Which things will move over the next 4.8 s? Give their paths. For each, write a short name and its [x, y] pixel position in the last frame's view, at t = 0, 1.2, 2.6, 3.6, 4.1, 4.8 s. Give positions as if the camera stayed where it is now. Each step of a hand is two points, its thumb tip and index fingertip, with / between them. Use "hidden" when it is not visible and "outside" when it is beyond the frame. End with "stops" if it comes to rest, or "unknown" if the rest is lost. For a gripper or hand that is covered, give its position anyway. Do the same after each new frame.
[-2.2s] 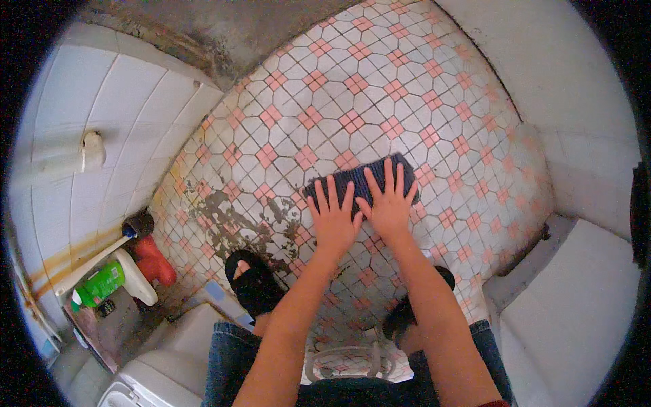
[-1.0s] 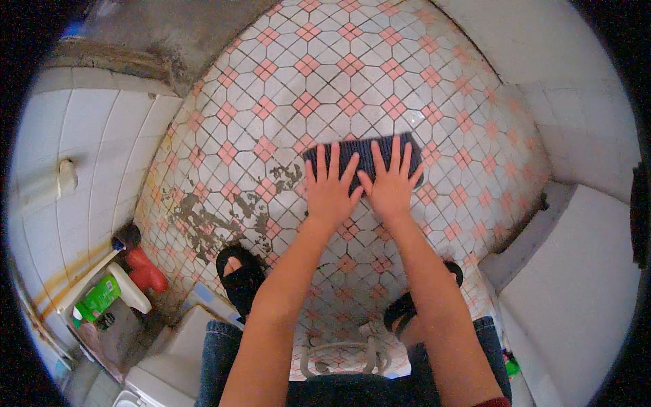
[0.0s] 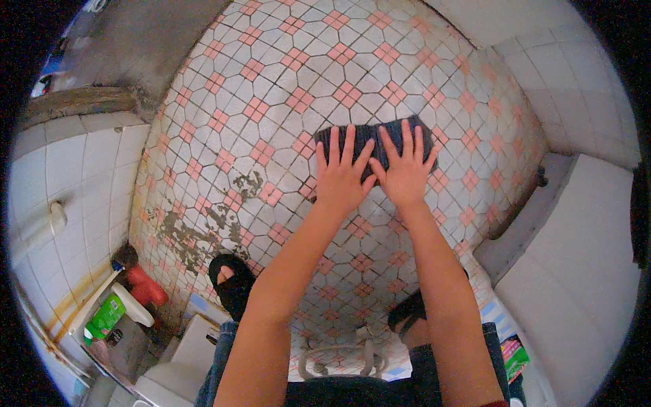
dark blue ribbed cloth: [374, 149] [416, 165] [465, 187] [465, 198] [436, 224] [431, 232]
left hand: [376, 175]/[371, 140] [413, 190]/[418, 158] [453, 206]/[468, 180] [451, 219]/[466, 193] [422, 245]/[437, 218] [413, 254]/[430, 231]
right hand: [372, 160]/[382, 130] [412, 174]/[428, 148] [456, 189]/[485, 181] [456, 201]/[485, 193] [429, 225]/[458, 213] [419, 236]/[445, 225]

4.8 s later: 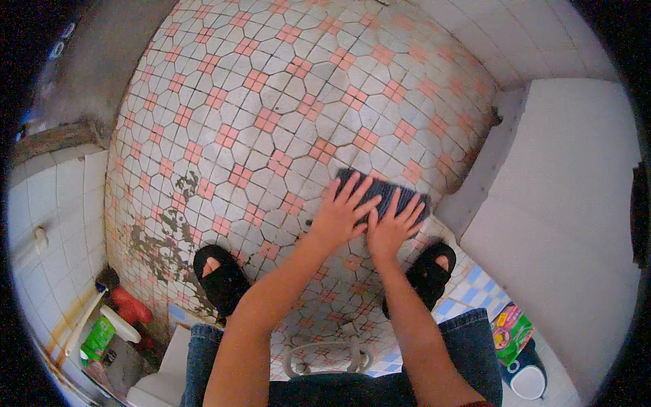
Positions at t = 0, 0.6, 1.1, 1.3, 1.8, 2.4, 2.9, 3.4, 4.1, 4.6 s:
dark blue ribbed cloth: [382, 199] [338, 192] [334, 244] [325, 212] [288, 153] [310, 228] [259, 160] [317, 238] [310, 183] [342, 209]
left hand: [368, 226]/[379, 198] [334, 216]/[329, 186] [331, 265]/[326, 242] [322, 235]/[315, 209] [291, 175]/[274, 147] [317, 252]/[300, 230] [267, 186]/[246, 162] [323, 260]/[310, 237] [316, 208]/[300, 179] [342, 236]/[337, 206]
right hand: [372, 207]/[397, 190] [333, 198]/[350, 167] [327, 252]/[342, 225] [319, 223]/[328, 193] [288, 161]/[292, 128] [310, 240]/[304, 216] [260, 173]/[257, 141] [318, 249]/[315, 223] [312, 193]/[318, 160] [338, 220]/[350, 190]

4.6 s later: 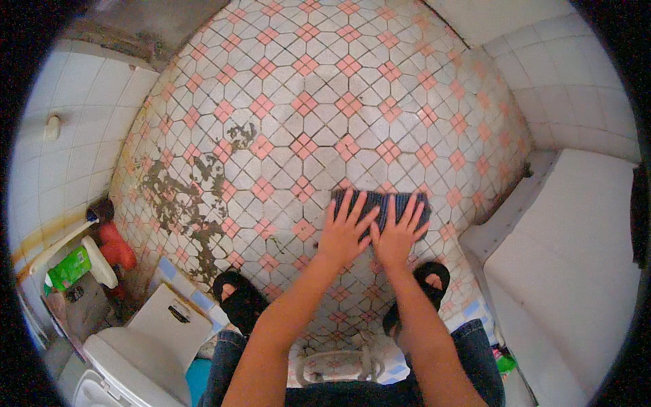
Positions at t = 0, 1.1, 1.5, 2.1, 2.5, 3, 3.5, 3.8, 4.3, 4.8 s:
dark blue ribbed cloth: [379, 213] [408, 215] [430, 199] [408, 203] [375, 146] [331, 225] [316, 182] [294, 143] [311, 226] [260, 152]
left hand: [371, 237]/[377, 208] [391, 234]/[406, 206] [414, 218]/[428, 192] [393, 225]/[405, 195] [366, 173]/[370, 138] [333, 247]/[321, 222] [313, 206]/[305, 180] [293, 171]/[282, 143] [316, 248]/[302, 225] [265, 177]/[249, 153]
right hand: [371, 222]/[391, 197] [403, 212]/[431, 206] [428, 197]/[453, 191] [404, 200]/[430, 189] [371, 145]/[396, 125] [329, 233]/[337, 204] [313, 190]/[315, 163] [292, 155]/[294, 126] [309, 236]/[308, 209] [258, 163]/[255, 135]

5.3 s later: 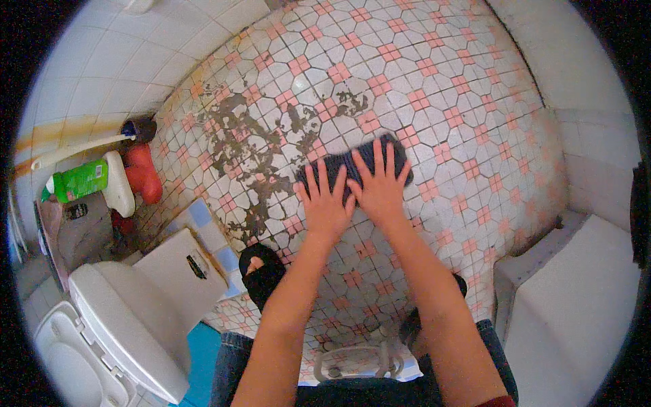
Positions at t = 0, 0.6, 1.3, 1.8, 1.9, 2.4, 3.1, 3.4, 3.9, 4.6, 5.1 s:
dark blue ribbed cloth: [354, 170] [352, 158] [353, 238] [313, 158] [303, 137] [317, 197] [284, 168] [278, 157] [328, 248] [235, 181] [253, 239]
left hand: [352, 195]/[343, 168] [353, 184]/[342, 158] [353, 255]/[343, 231] [316, 185]/[301, 161] [307, 166]/[291, 141] [320, 223]/[305, 200] [290, 196]/[273, 174] [284, 182]/[266, 159] [330, 267]/[315, 246] [236, 207]/[216, 189] [257, 253]/[233, 251]
right hand: [350, 181]/[356, 152] [349, 170]/[352, 143] [349, 245]/[354, 218] [309, 172]/[308, 144] [299, 152]/[297, 125] [315, 213]/[310, 186] [281, 185]/[274, 160] [276, 171]/[269, 145] [326, 260]/[324, 236] [231, 199]/[225, 171] [252, 252]/[237, 234]

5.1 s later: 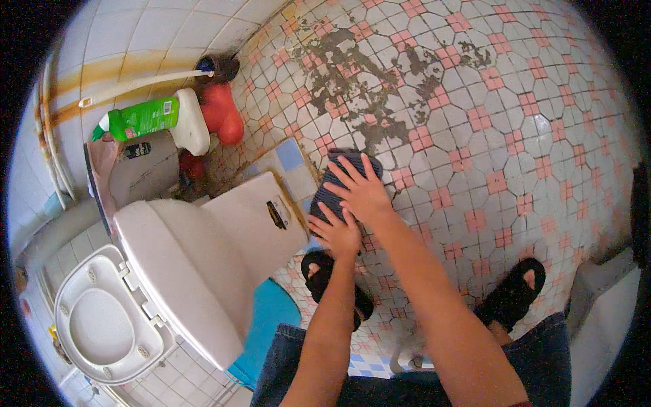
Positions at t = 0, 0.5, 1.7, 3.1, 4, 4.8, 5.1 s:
dark blue ribbed cloth: [344, 191] [410, 250] [424, 223] [456, 252] [493, 193] [500, 213] [529, 168]
left hand: [346, 208]/[318, 203] [406, 267]/[384, 252] [418, 240]/[404, 219] [449, 264]/[448, 242] [486, 215]/[485, 186] [491, 238]/[492, 209] [521, 196]/[523, 164]
right hand: [342, 206]/[327, 184] [406, 265]/[401, 242] [422, 241]/[424, 213] [455, 265]/[468, 242] [491, 193]/[519, 171] [497, 214]/[521, 189] [528, 170]/[547, 147]

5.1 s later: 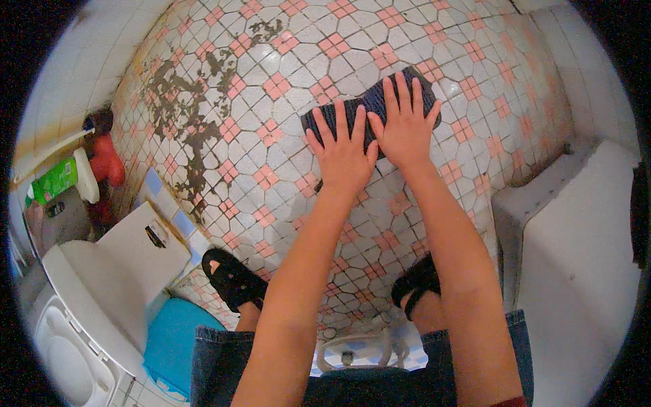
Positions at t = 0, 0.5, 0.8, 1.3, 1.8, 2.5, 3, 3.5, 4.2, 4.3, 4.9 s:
dark blue ribbed cloth: [370, 113] [377, 208] [372, 225] [407, 150] [439, 197] [412, 225] [435, 183] [349, 198] [331, 233] [324, 217] [306, 211]
left hand: [374, 146]/[361, 112] [374, 230]/[371, 200] [369, 249]/[365, 221] [407, 184]/[403, 149] [426, 220]/[440, 191] [398, 247]/[410, 222] [422, 209]/[435, 180] [351, 223]/[340, 193] [335, 256]/[322, 233] [327, 242]/[313, 219] [312, 234]/[296, 212]
right hand: [371, 115]/[387, 82] [378, 207]/[408, 184] [372, 226]/[400, 204] [409, 154]/[430, 123] [440, 196]/[472, 188] [414, 222]/[449, 221] [438, 179]/[473, 178] [348, 197]/[373, 168] [330, 238]/[346, 210] [322, 223]/[336, 192] [304, 217]/[312, 184]

